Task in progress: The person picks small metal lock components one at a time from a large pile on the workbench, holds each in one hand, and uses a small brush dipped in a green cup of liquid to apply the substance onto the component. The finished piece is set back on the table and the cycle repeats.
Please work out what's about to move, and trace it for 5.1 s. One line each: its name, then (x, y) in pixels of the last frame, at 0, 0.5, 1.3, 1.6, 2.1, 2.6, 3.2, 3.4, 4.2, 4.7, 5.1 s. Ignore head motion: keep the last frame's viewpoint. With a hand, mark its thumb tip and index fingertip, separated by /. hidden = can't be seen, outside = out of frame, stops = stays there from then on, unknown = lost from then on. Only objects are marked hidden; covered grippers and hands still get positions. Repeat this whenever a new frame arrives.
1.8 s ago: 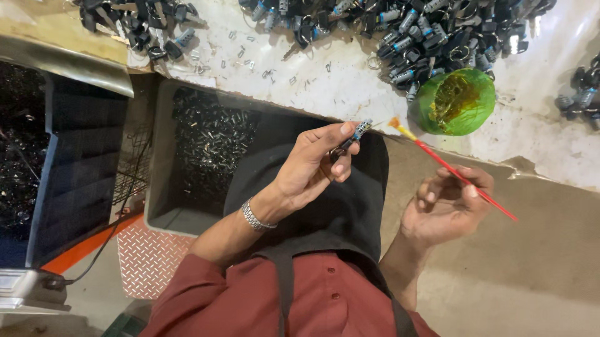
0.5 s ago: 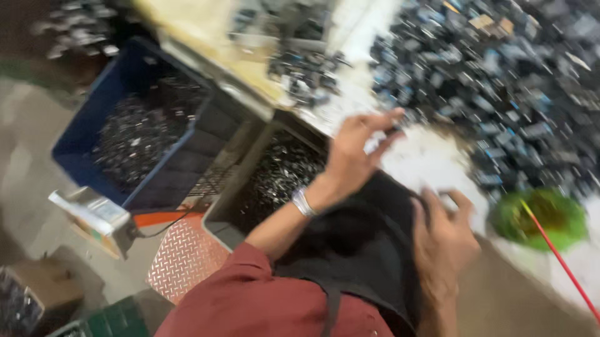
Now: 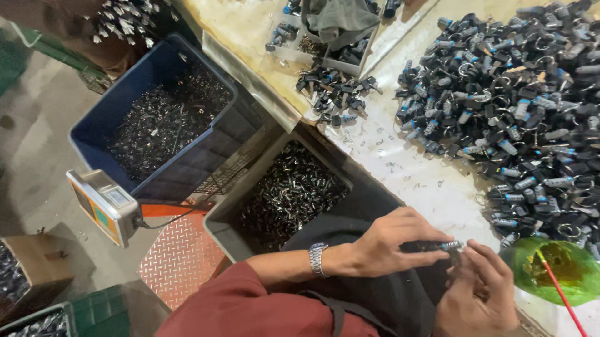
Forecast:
red-handled brush: (561, 294) (561, 294) (529, 313) (522, 318) outside outside outside outside outside outside outside
lock cylinder with black key: (437, 246) (457, 254) (440, 244) (438, 245) (441, 249) hidden hidden hidden hidden hidden hidden
lock cylinder with black key: hidden hidden hidden hidden hidden hidden (419, 165) (409, 193) (440, 267) (440, 271) (429, 262)
left hand: (440, 257)/(448, 238) (437, 267)/(453, 253) (442, 257)/(448, 236) (436, 258)/(442, 237) (435, 261)/(442, 240) (404, 199)/(413, 186) (417, 170)/(418, 159) (411, 203)/(418, 186) (428, 258)/(438, 268) (429, 267)/(440, 266) (419, 254)/(431, 262)

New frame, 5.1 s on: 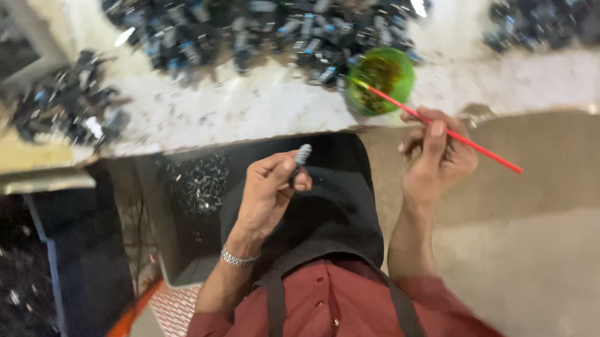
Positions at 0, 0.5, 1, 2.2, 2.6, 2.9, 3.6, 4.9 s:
red-handled brush: (441, 128) (448, 123) (404, 143) (439, 115) (439, 115) (439, 115) (439, 115) (405, 138)
lock cylinder with black key: (301, 157) (295, 151) (308, 136) hidden hidden hidden hidden hidden
lock cylinder with black key: hidden hidden hidden hidden (199, 108) (235, 128) (299, 150) (299, 143)
left hand: (287, 162)/(304, 155) (282, 154)/(301, 150) (291, 138)/(316, 135) (249, 48)/(227, 31) (196, 112)/(190, 92) (245, 141)/(232, 117) (291, 164)/(278, 148) (303, 151)/(288, 134)
right hand: (445, 122)/(430, 116) (473, 130)/(451, 121) (434, 147)/(417, 138) (371, 135)/(371, 132) (260, 118)/(250, 85) (278, 120)/(275, 106) (316, 147)/(324, 141) (435, 145)/(417, 136)

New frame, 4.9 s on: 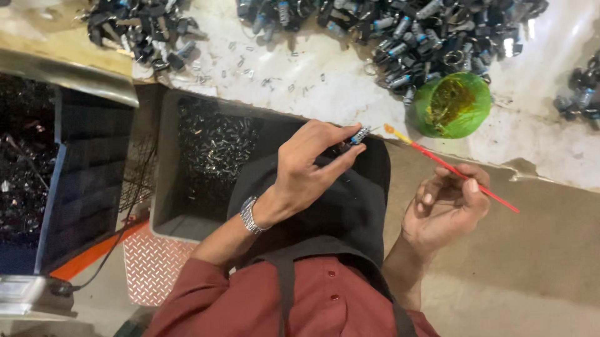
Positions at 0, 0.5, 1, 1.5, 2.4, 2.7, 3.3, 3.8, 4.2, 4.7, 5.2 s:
red-handled brush: (452, 169) (442, 172) (495, 164) (494, 163) (494, 163) (494, 163) (494, 163) (501, 163) (452, 167) (463, 173) (487, 157)
lock cylinder with black key: hidden hidden hidden (260, 12) (350, 144) (354, 148) (348, 143) (350, 149) (360, 141) (354, 139) hidden
left hand: (357, 147)/(352, 125) (352, 148)/(348, 126) (291, 91)/(276, 75) (267, 22)/(253, 12) (348, 156)/(351, 133) (350, 161)/(354, 138) (347, 155)/(350, 133) (346, 158)/(348, 135) (359, 151)/(358, 127) (356, 149)/(353, 125) (272, 125)/(263, 103)
right hand: (478, 186)/(463, 172) (473, 182)/(464, 170) (488, 150)/(484, 145) (314, 130)/(326, 98) (362, 151)/(365, 145) (363, 153)/(369, 147) (476, 162)/(483, 150) (517, 169)/(494, 153) (490, 186)/(468, 174) (478, 193)/(467, 177) (499, 166)/(491, 156)

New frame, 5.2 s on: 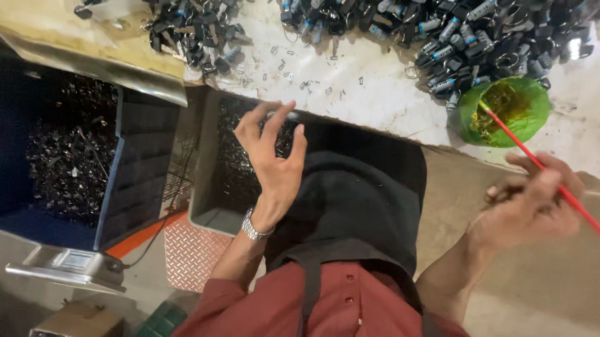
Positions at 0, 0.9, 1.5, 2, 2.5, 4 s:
red-handled brush: (544, 169) (542, 176) (542, 176) (542, 176) (542, 176) (559, 176)
lock cylinder with black key: hidden (272, 58) (338, 111) (344, 117) (381, 151) (391, 155)
left hand: (310, 127)/(303, 106) (286, 64)/(273, 51) (338, 123)/(344, 96) (346, 130)/(343, 102) (378, 164)/(378, 139) (387, 165)/(391, 143)
right hand: (558, 179)/(548, 167) (343, 121)/(351, 91) (378, 111)/(375, 102) (364, 138)/(374, 109) (402, 156)/(405, 148) (586, 199)/(558, 178)

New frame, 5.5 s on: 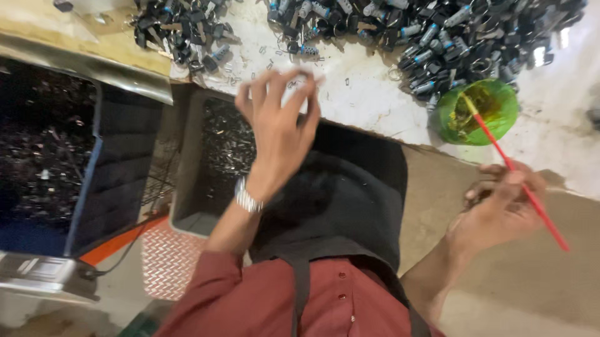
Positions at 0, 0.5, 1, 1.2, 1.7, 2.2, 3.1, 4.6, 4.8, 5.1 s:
red-handled brush: (515, 171) (494, 169) (494, 169) (494, 169) (494, 169) (494, 169) (547, 194) (474, 131) stops
lock cylinder with black key: (304, 49) (292, 77) (331, 117) (381, 156) (395, 176) (396, 178) (384, 150) hidden hidden hidden
lock cylinder with black key: hidden hidden hidden hidden hidden hidden hidden (288, 1) (256, 46) (271, 74)
left hand: (313, 103)/(317, 82) (297, 82)/(294, 65) (331, 126)/(333, 102) (375, 164)/(378, 142) (387, 185)/(393, 167) (386, 187)/(394, 168) (380, 161)/(382, 139) (300, 9)/outside (267, 56)/(257, 33) (266, 75)/(276, 52)
right hand: (515, 170)/(505, 167) (353, 142)/(368, 113) (379, 165)/(381, 158) (406, 180)/(410, 173) (404, 177)/(412, 176) (415, 176)/(424, 174) (590, 220)/(559, 204) (369, 147)/(372, 136) (322, 129)/(330, 97) (326, 126)/(323, 91)

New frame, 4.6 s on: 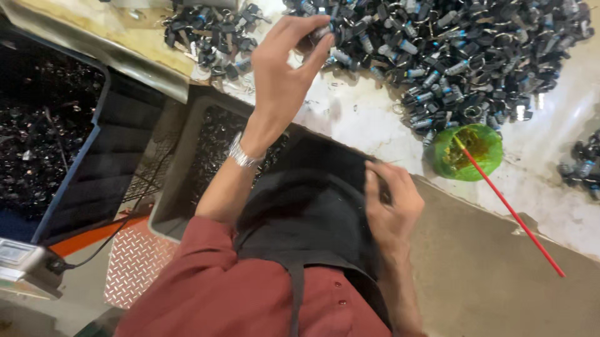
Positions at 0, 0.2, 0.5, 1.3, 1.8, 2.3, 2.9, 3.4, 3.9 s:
red-handled brush: (508, 206) (508, 206) (508, 206) (508, 206) (508, 206) (518, 226) (471, 218) (460, 217) (502, 198)
lock cylinder with black key: (319, 35) (288, 67) (291, 93) (364, 160) (373, 174) (362, 155) (391, 170) (390, 173) hidden
left hand: (327, 43)/(324, 22) (296, 77)/(290, 56) (287, 93)/(298, 75) (360, 176)/(367, 153) (369, 180)/(377, 160) (359, 164)/(366, 144) (383, 181)/(388, 159) (386, 182)/(390, 162) (297, 142)/(298, 124)
right hand: (369, 172)/(373, 162) (328, 149)/(339, 122) (330, 148)/(333, 115) (381, 159)/(387, 154) (403, 173)/(404, 180) (526, 235)/(505, 219) (505, 242)/(484, 231) (500, 243)/(476, 230) (508, 208)/(492, 199)

